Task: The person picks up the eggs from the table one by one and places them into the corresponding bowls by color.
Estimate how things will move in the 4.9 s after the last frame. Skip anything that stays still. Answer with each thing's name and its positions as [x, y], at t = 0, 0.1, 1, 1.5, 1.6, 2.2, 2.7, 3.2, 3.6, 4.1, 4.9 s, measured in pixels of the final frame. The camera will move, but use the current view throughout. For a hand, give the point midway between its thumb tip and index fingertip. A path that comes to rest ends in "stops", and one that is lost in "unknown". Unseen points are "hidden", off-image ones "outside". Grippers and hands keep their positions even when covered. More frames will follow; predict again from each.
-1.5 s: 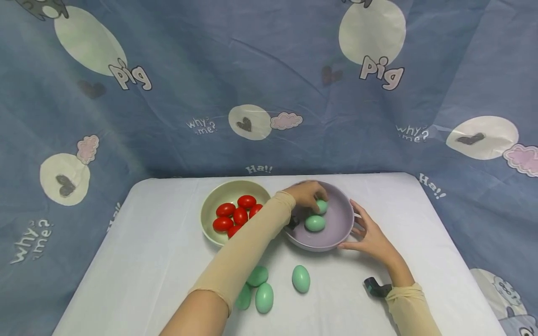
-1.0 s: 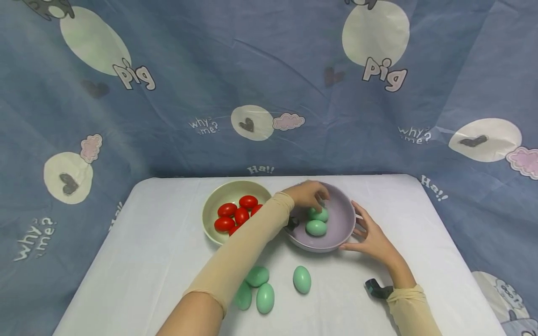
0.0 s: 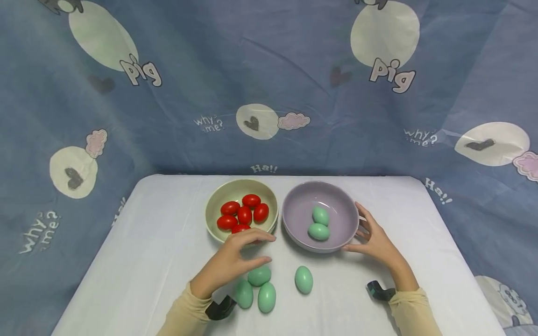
mint green egg: [244, 294] [244, 294] [244, 296] [244, 296] [244, 295] [246, 279] [261, 256] [282, 239] [298, 226] [305, 211] [314, 202]
left hand: [266, 249] [259, 257] [245, 293] [245, 294] [245, 293] [245, 276] [260, 256] [281, 238] [296, 225] [304, 211] [309, 203]

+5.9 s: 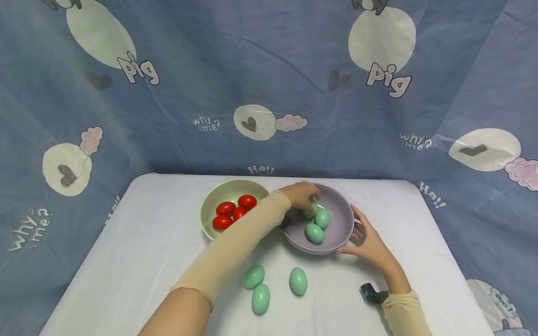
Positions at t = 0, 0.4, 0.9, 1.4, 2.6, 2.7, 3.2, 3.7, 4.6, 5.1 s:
mint green egg: [253, 277] [253, 277] [253, 277] [253, 277] [253, 277] [252, 276] [258, 270] [267, 251] [288, 224] [294, 217]
left hand: [308, 206] [299, 205] [278, 230] [258, 258] [252, 278] [251, 277] [256, 270] [265, 252] [287, 225] [293, 217]

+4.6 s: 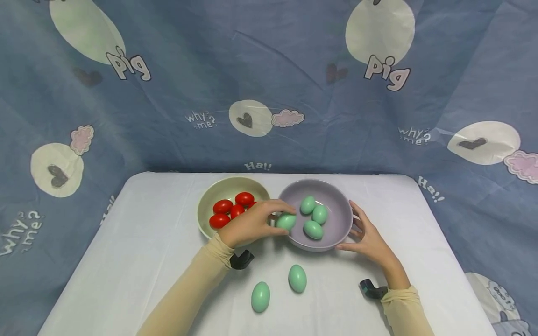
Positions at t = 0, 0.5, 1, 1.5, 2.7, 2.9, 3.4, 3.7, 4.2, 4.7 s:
mint green egg: [286, 221] [292, 214] [299, 204] [304, 206] [304, 215] stops
left hand: [285, 223] [291, 214] [295, 206] [299, 206] [300, 205] [294, 213] [272, 251] [263, 273] [261, 300] [259, 294]

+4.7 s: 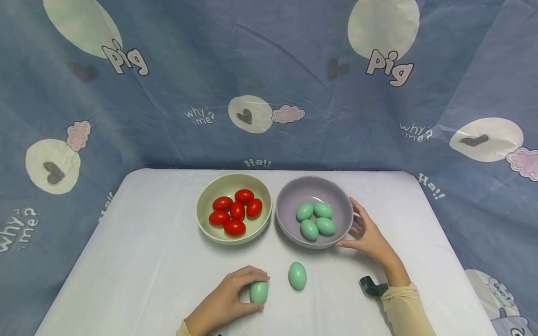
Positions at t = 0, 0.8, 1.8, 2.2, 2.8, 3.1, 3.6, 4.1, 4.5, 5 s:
mint green egg: [259, 291] [270, 252] [294, 210] [302, 200] [313, 193] [316, 196] [320, 203] [310, 203] stops
left hand: [259, 291] [269, 253] [293, 211] [300, 202] [310, 195] [311, 200] [314, 205] [316, 198] [305, 206] [282, 251]

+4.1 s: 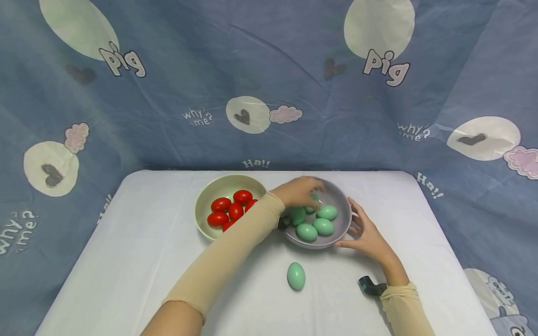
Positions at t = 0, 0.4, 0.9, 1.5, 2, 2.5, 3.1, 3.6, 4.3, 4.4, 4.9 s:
mint green egg: [296, 276] [296, 276] [296, 276] [296, 276] [296, 277] [291, 273] [278, 253] [276, 217] [302, 195] [307, 195] [316, 197]
left hand: [314, 199] [303, 206] [280, 251] [291, 276] [292, 277] [286, 273] [272, 255] [271, 219] [298, 196] [302, 195] [313, 198]

